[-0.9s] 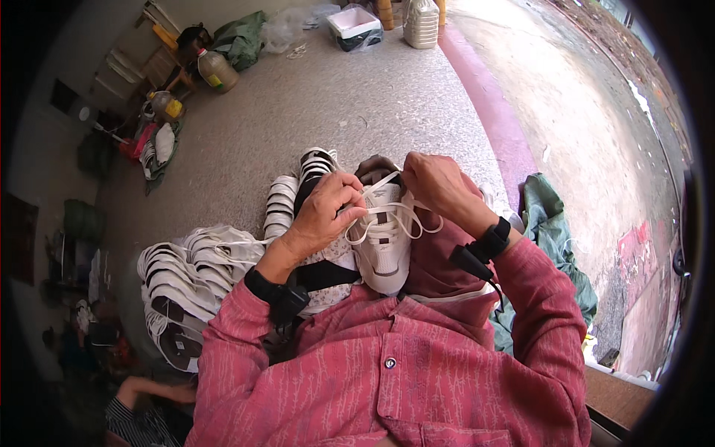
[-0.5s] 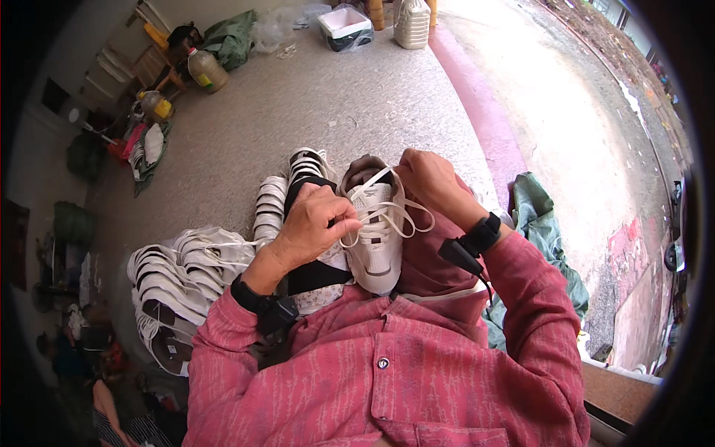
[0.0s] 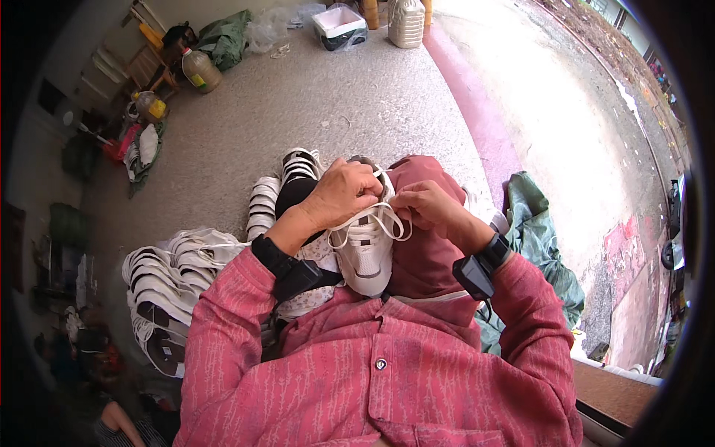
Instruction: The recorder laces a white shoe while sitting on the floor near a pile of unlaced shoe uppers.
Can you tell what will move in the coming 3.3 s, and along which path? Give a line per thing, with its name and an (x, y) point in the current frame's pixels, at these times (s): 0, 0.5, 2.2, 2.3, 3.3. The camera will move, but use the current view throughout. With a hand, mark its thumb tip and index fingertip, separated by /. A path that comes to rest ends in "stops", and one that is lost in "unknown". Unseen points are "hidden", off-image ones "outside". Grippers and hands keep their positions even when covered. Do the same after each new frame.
white shoelace: (378, 210) (375, 209) (362, 215) stops
left hand: (375, 199)/(374, 195) (356, 195)/(359, 190) (319, 233)/(317, 222) (318, 234)/(316, 223) (323, 209)/(331, 187)
right hand: (394, 199)/(397, 211) (412, 174)/(401, 192) (416, 223)/(413, 212) (416, 224)/(411, 213) (390, 164)/(388, 152)

